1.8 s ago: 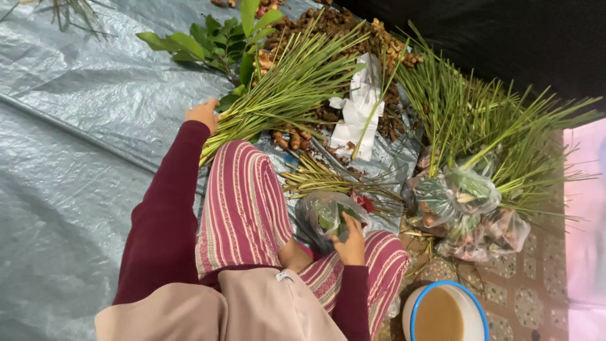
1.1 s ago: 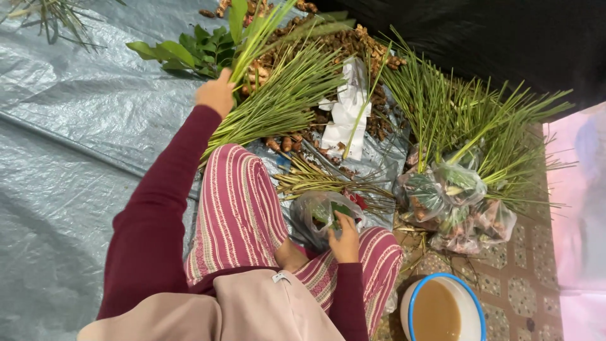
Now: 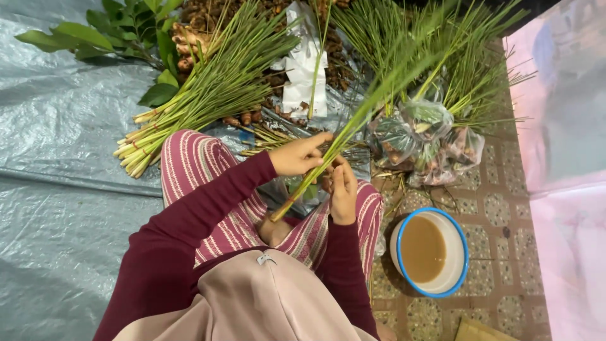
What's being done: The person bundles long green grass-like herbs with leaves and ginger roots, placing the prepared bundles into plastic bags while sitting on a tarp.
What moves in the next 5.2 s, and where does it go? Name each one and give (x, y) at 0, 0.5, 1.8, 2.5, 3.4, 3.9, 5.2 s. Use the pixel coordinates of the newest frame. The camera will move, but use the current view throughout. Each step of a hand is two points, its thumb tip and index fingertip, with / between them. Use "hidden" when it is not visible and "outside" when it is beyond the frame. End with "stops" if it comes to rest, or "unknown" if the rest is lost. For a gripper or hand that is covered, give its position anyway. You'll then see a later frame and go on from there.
small lemongrass bundle: (362, 116) (408, 152) (356, 148) (282, 137) (273, 106) (362, 134) (360, 138)
left hand: (324, 160)/(339, 139) (323, 179)/(345, 154) (299, 176)/(302, 171) (305, 176)/(308, 167) (303, 167)/(307, 147) (311, 163)/(326, 162) (310, 188)/(317, 175)
right hand: (340, 165)/(329, 149) (352, 167)/(349, 165) (333, 163)/(330, 162) (301, 172)/(300, 162) (313, 177)/(314, 165) (307, 188)/(299, 180) (299, 200)/(300, 194)

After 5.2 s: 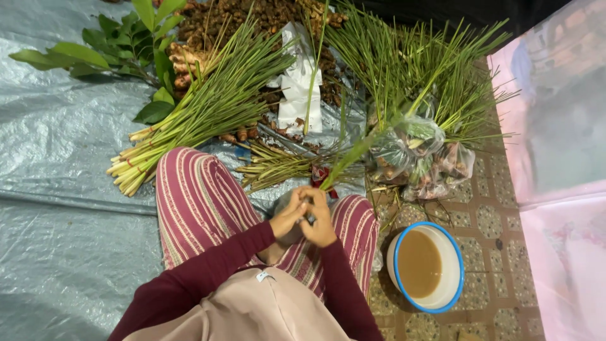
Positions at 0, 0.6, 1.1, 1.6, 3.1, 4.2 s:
small lemongrass bundle: (355, 153) (326, 149) (311, 144) (331, 152) (351, 169) (356, 169)
left hand: (307, 204)/(314, 190) (280, 197)/(276, 183) (276, 196)/(288, 191) (300, 211)/(303, 200) (292, 214)/(295, 203) (290, 206)/(287, 206)
right hand: (296, 215)/(296, 209) (294, 201)/(291, 204) (290, 201)/(286, 203) (304, 194)/(298, 196) (292, 211)/(292, 205) (295, 210)/(294, 205)

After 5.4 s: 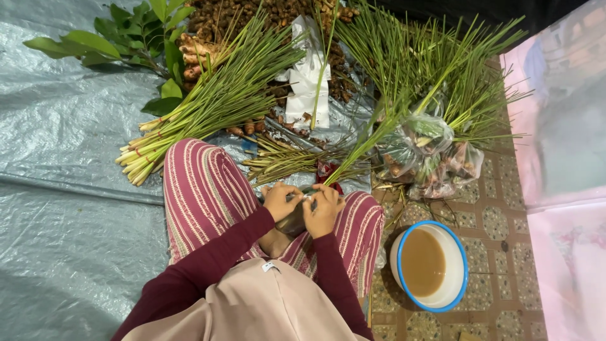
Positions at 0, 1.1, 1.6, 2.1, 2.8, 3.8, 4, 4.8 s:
right hand: (307, 199)/(311, 205) (320, 197)/(328, 191) (318, 192)/(316, 188) (317, 203)/(318, 200) (313, 198)/(314, 195) (324, 196)/(325, 195) (330, 197)/(331, 196) (318, 200)/(316, 197)

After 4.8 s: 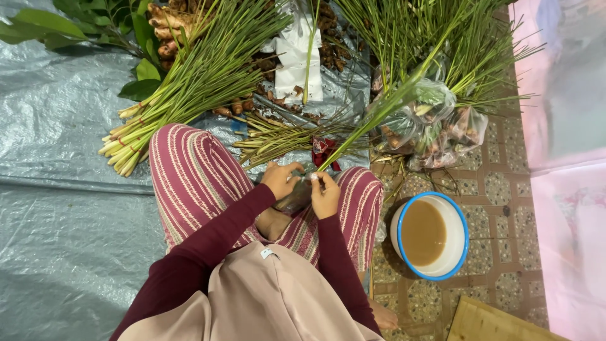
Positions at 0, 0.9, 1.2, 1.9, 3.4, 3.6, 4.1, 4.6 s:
small lemongrass bundle: (365, 127) (380, 154) (369, 128) (365, 125) (336, 124) (344, 118) (391, 135) (515, 201)
clear plastic bag filled with leaves and roots: (295, 193) (292, 193) (296, 189) (298, 190) (299, 171) (302, 171) (324, 183) (422, 184)
left hand: (299, 180)/(302, 173) (293, 191)/(290, 190) (295, 177)/(297, 171) (290, 184)/(288, 180) (355, 198)/(344, 199) (362, 199)/(349, 201) (316, 151)/(320, 132) (211, 138)/(199, 126)
right hand: (313, 178)/(311, 176) (304, 182)/(302, 182) (327, 180)/(327, 179) (330, 175)/(331, 175) (303, 180)/(312, 170) (312, 178)/(317, 172) (353, 168)/(344, 165) (464, 188)/(456, 191)

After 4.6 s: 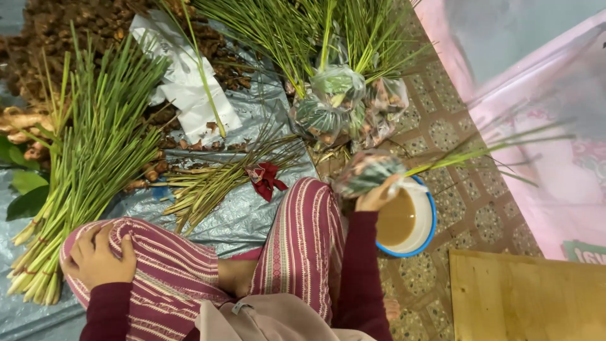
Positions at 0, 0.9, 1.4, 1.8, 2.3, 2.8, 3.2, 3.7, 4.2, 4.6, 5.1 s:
small lemongrass bundle: (454, 159) (397, 84) (412, 86) (432, 104) stops
clear plastic bag filled with leaves and roots: (367, 175) (384, 141) (392, 147) (393, 153) stops
empty clear plastic bag: hidden hidden hidden hidden hidden hidden hidden hidden (334, 204) (210, 215) (213, 210)
left hand: (125, 236)/(107, 228) (129, 228)/(111, 222) (129, 235)/(110, 225) (134, 241)/(115, 230) (134, 235)/(120, 225) (138, 219)/(127, 212) (139, 219)/(127, 211) (141, 219)/(129, 213) (133, 221)/(126, 217) (198, 229)/(185, 206) (195, 211)/(190, 193)
right hand: (399, 176)/(398, 175) (370, 142)/(395, 131) (369, 142)/(390, 126) (269, 179)/(273, 156) (256, 198)/(256, 184) (335, 183)/(340, 179) (351, 228)/(355, 221) (354, 228)/(354, 229) (324, 231)/(320, 232) (226, 260)/(219, 258) (227, 254)/(219, 251)

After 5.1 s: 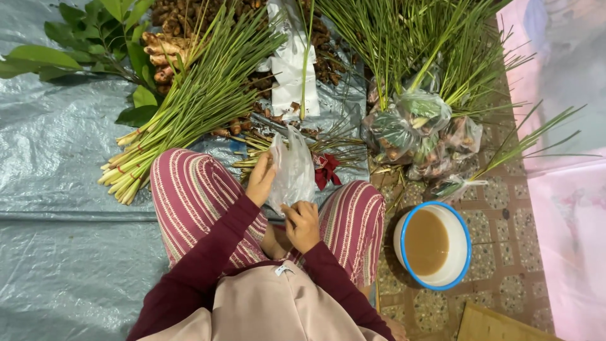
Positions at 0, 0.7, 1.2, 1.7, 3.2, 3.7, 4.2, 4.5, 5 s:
empty clear plastic bag: (290, 173) (294, 194) (311, 201) (316, 202) (271, 201) (275, 196) (264, 193) (259, 191) (272, 193)
knobbly ginger root piece: (168, 45) (168, 45) (168, 45) (168, 45) (168, 45) (168, 45) (154, 41) (152, 42) (221, 2)
left hand: (275, 168)/(278, 151) (289, 198)/(297, 205) (307, 229)/(312, 231) (316, 264)/(299, 249) (251, 193)/(260, 182) (265, 185)/(266, 173) (268, 180)/(271, 173) (266, 179)/(274, 166) (262, 175)/(266, 174)
right hand: (287, 215)/(282, 210) (333, 212)/(329, 203) (282, 224)/(280, 219) (279, 224)/(278, 214) (281, 209)/(275, 205) (225, 108)/(224, 105) (147, 43)/(149, 27) (140, 39)/(143, 31) outside

